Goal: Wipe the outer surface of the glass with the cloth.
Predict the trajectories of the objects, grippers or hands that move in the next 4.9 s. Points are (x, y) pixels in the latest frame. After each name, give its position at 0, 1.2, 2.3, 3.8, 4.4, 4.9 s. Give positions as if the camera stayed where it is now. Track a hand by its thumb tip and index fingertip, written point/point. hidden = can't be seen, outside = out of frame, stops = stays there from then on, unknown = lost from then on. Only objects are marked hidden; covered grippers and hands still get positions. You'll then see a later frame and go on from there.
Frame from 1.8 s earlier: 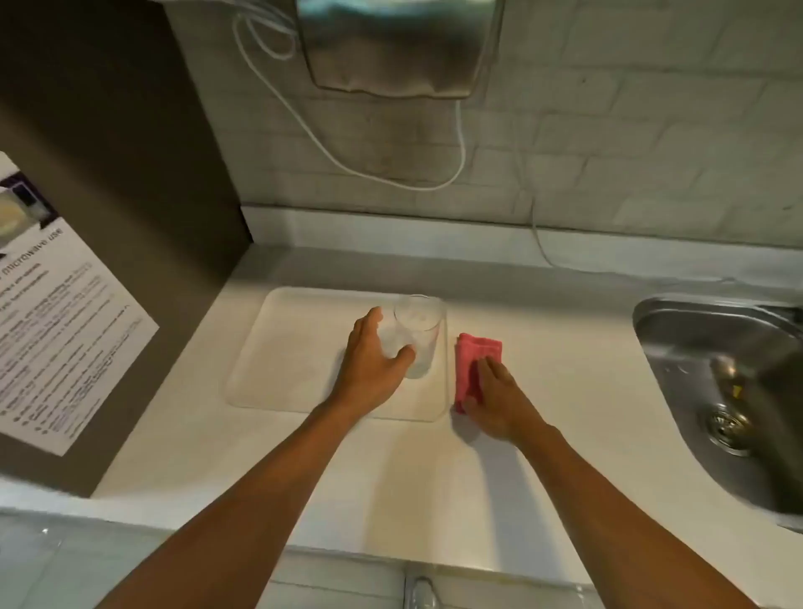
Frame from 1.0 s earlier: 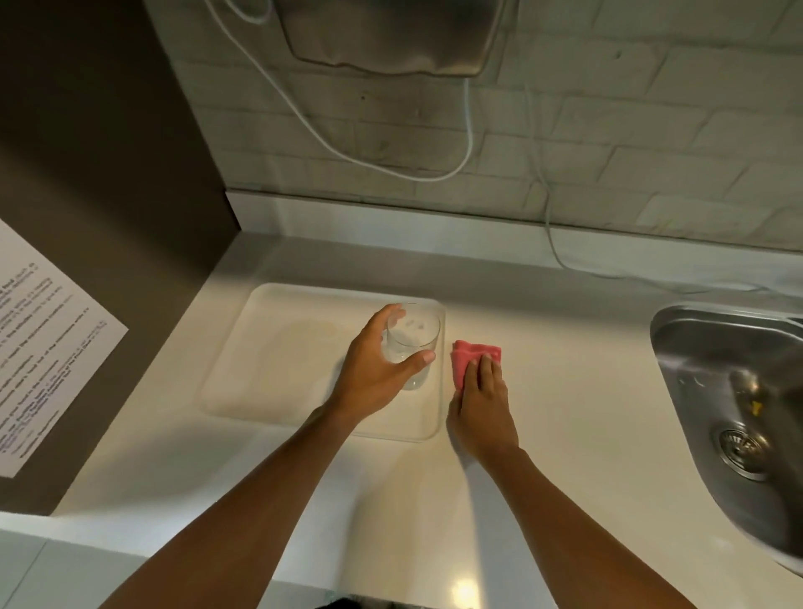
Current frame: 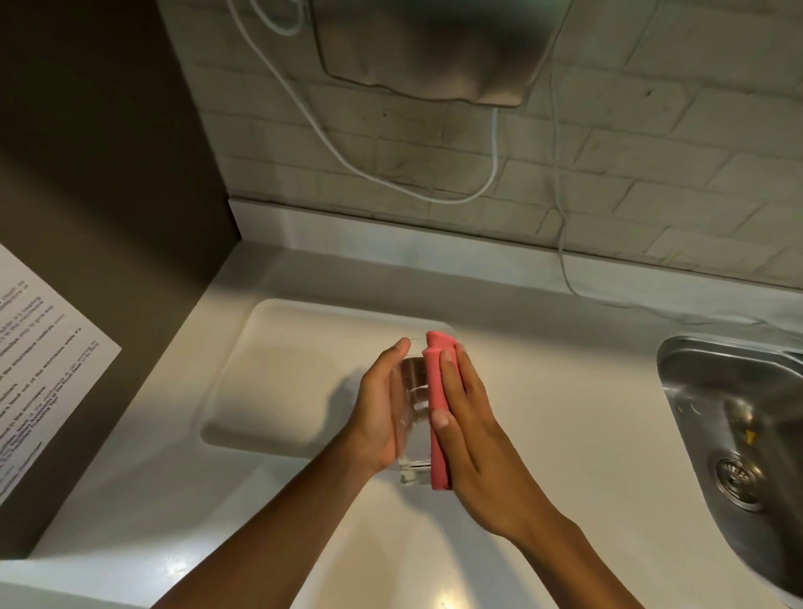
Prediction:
clear drinking glass: (418, 412) (415, 403) (415, 403) (408, 424) (412, 438) (420, 428)
pink folded cloth: (439, 408) (440, 392) (441, 377) (430, 419) (428, 410) (445, 409)
left hand: (404, 344)/(444, 361) (404, 330)/(450, 357) (412, 333)/(453, 360) (392, 341)/(441, 375) (407, 356)/(462, 389) (399, 350)/(452, 385)
right hand: (437, 413)/(442, 352) (428, 392)/(441, 324) (432, 391)/(439, 320) (420, 436)/(431, 365) (416, 449)/(413, 382) (440, 400)/(457, 338)

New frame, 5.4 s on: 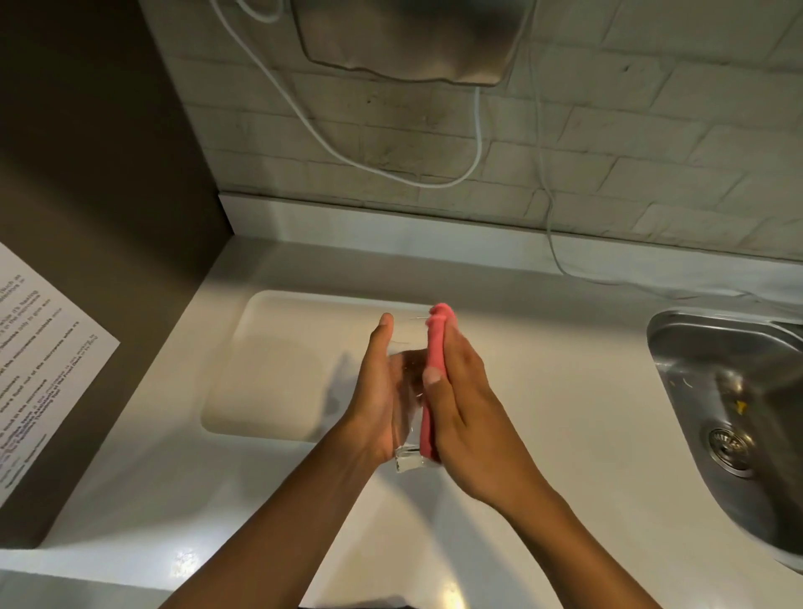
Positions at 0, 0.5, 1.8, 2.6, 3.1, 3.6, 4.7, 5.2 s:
clear drinking glass: (413, 394) (406, 390) (406, 386) (406, 385) (406, 381) (404, 383) (400, 390) (396, 391)
pink folded cloth: (434, 374) (423, 392) (434, 377) (414, 362) (406, 357) (406, 358) (422, 365) (423, 383)
left hand: (388, 320)/(446, 353) (384, 319)/(439, 354) (383, 302)/(424, 343) (389, 315)/(448, 347) (387, 317)/(440, 334) (379, 313)/(437, 344) (376, 315)/(427, 349) (365, 311)/(416, 355)
right hand: (430, 367)/(440, 310) (415, 400)/(422, 332) (428, 383)/(448, 323) (403, 398)/(399, 334) (397, 387)/(386, 329) (398, 385)/(395, 322) (415, 372)/(425, 305) (421, 360)/(432, 300)

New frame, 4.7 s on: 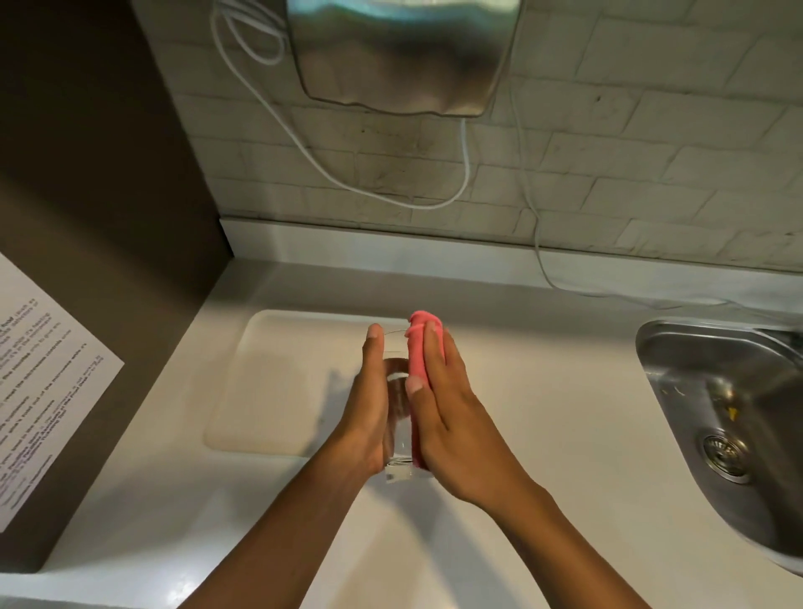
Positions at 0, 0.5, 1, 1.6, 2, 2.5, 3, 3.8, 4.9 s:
clear drinking glass: (399, 402) (395, 403) (396, 396) (385, 375) (397, 385) (381, 375) (375, 372) (387, 380) (392, 387)
pink folded cloth: (419, 374) (420, 392) (423, 374) (409, 379) (421, 367) (408, 380) (397, 374) (408, 380) (414, 360)
left hand: (374, 330)/(424, 362) (364, 326)/(413, 368) (367, 314)/(396, 363) (358, 311)/(411, 343) (366, 317)/(426, 351) (352, 313)/(412, 344) (345, 311)/(401, 339) (357, 321)/(415, 353) (372, 315)/(425, 340)
right hand: (412, 381)/(420, 318) (418, 369)/(426, 313) (415, 385)/(439, 320) (395, 398)/(406, 327) (414, 358)/(431, 296) (397, 375)/(408, 310) (383, 392)/(385, 330) (398, 384)/(399, 323) (411, 346)/(432, 283)

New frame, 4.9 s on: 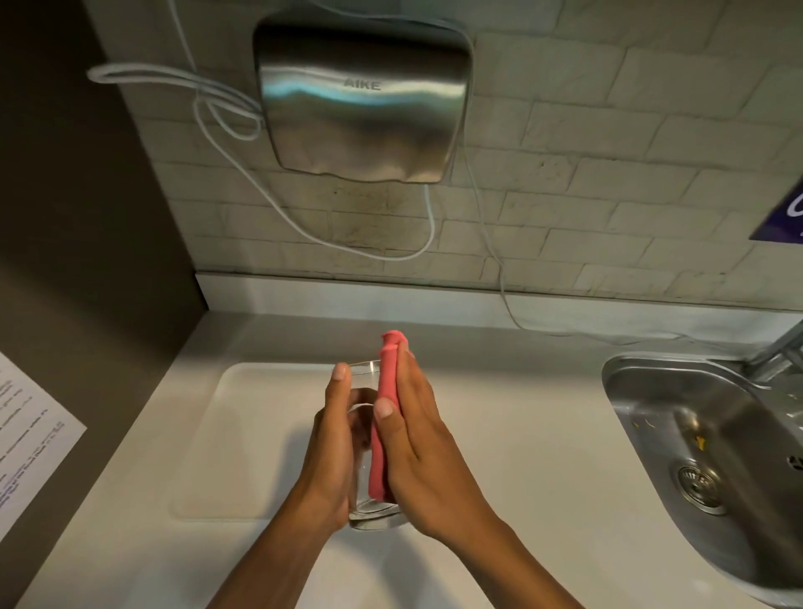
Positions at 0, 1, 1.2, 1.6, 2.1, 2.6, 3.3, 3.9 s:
clear drinking glass: (365, 439) (365, 433) (344, 423) (342, 435) (364, 442) (349, 443) (338, 434) (347, 441)
pink folded cloth: (384, 412) (388, 411) (361, 422) (358, 425) (373, 405) (369, 455) (365, 449) (359, 416)
left hand: (343, 369)/(397, 389) (327, 362)/(394, 393) (312, 359)/(372, 387) (313, 370)/(371, 392) (336, 371)/(391, 403) (330, 375)/(357, 398) (313, 395)/(365, 414) (317, 412)/(360, 416)
right hand: (380, 398)/(399, 336) (386, 389)/(394, 334) (354, 442)/(352, 378) (346, 445)/(349, 378) (368, 409)/(368, 351) (373, 445)/(364, 395) (363, 477)/(374, 406) (356, 464)/(346, 408)

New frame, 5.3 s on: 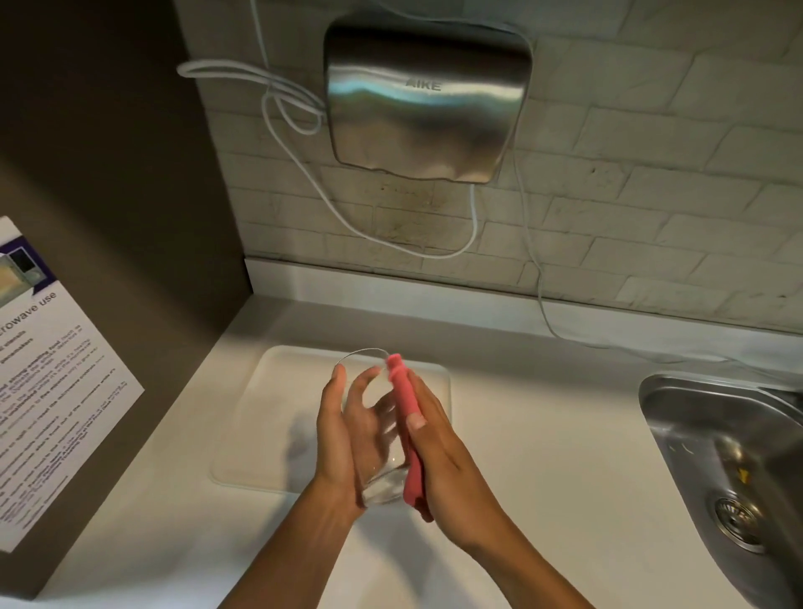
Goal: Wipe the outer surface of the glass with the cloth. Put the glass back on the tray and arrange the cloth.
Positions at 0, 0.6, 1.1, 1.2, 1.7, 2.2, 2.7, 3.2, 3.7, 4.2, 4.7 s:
clear drinking glass: (375, 427) (397, 433) (387, 415) (382, 403) (374, 390) (395, 394) (403, 413) (406, 424) stops
pink folded cloth: (410, 437) (426, 434) (421, 439) (417, 455) (436, 451) (475, 450) (488, 440) (496, 415) (493, 398) (508, 444) (497, 396)
left hand: (349, 368)/(395, 376) (412, 370)/(424, 365) (376, 357)/(406, 372) (373, 345)/(394, 362) (380, 340)/(381, 345) (416, 396)/(384, 363) (425, 423)/(389, 372) (472, 377)/(469, 357) (494, 382)/(498, 369) (501, 402)/(504, 385) (480, 376)/(489, 371)
right hand: (409, 407)/(396, 362) (432, 397)/(414, 366) (420, 401)/(408, 366) (422, 415)/(399, 388) (447, 419)/(418, 397) (494, 424)/(466, 414) (506, 416)/(472, 402) (520, 384)/(472, 365) (525, 376)/(509, 343) (537, 400)/(536, 403) (523, 375)/(511, 374)

